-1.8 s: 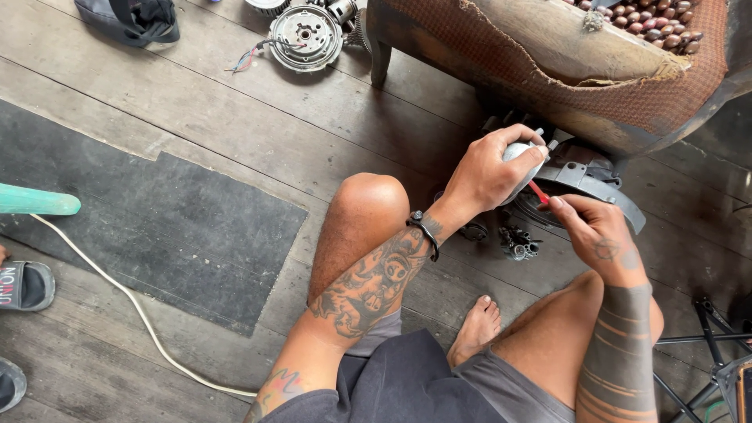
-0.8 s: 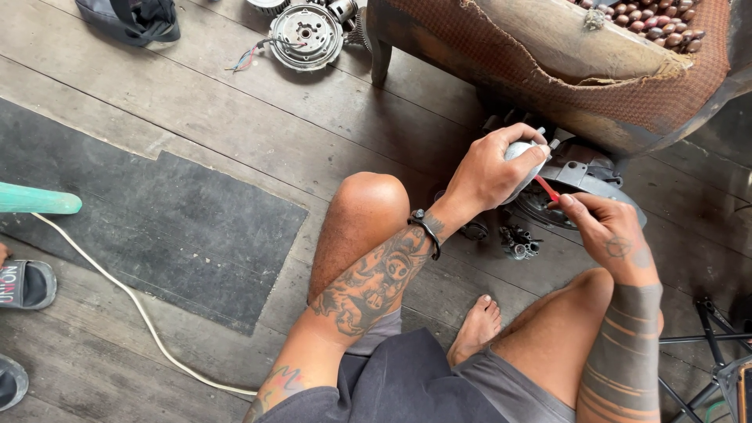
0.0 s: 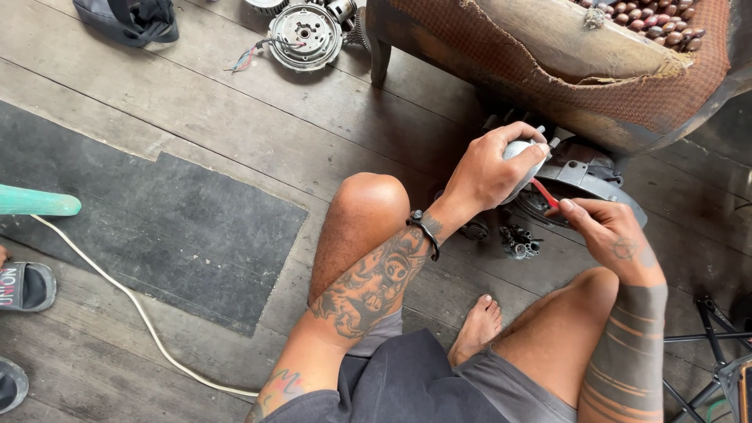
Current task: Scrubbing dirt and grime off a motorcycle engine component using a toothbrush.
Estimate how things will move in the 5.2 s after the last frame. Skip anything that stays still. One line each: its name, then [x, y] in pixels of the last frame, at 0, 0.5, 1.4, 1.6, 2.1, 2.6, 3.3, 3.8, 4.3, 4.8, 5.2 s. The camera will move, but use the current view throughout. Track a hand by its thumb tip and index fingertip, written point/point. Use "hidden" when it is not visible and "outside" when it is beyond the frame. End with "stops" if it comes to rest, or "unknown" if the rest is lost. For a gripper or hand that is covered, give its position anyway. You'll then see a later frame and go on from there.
red and pink toothbrush: [549, 197] [546, 194] [552, 193] [559, 192] [551, 191] [573, 185] [600, 174] [598, 183] [570, 190] stops
left hand: [538, 153]/[540, 150] [538, 155]/[540, 152] [540, 156]/[541, 154] [541, 156]/[542, 155] [538, 154]/[540, 152] [536, 146]/[537, 143] [528, 137]/[531, 138] [525, 138]/[534, 141] [523, 136]/[530, 137] stops
right hand: [566, 204]/[555, 217] [560, 201]/[553, 209] [562, 198]/[559, 201] [572, 199]/[565, 205] [557, 199]/[557, 195] [578, 191]/[580, 182] [611, 188]/[612, 178] [609, 189]/[600, 185] [581, 190]/[577, 187] [588, 189]/[584, 186] [582, 192]/[578, 186]

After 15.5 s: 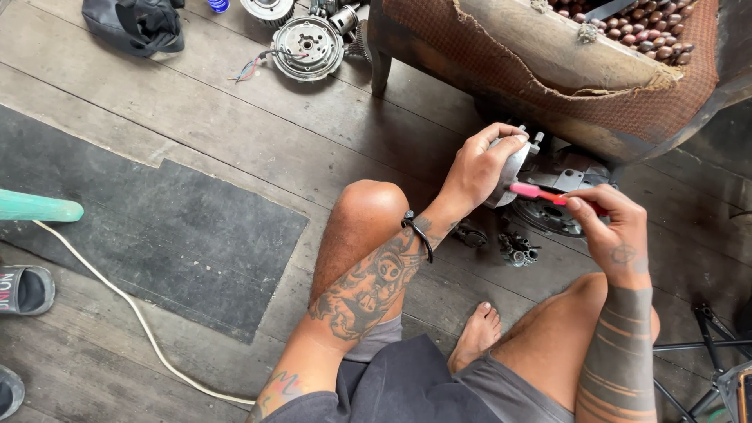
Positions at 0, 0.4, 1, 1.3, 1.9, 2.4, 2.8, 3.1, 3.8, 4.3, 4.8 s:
red and pink toothbrush: [558, 200] [569, 192] [568, 201] [582, 190] [561, 200] [573, 192] [572, 195] [572, 192] [563, 201] stops
right hand: [569, 203]/[567, 199] [578, 197]/[575, 195] [578, 204]/[577, 202] [592, 194]/[590, 195] [574, 201]/[571, 199] [585, 196]/[584, 194] [584, 198]/[582, 196] [585, 197]/[585, 195] [572, 203]/[572, 199] stops

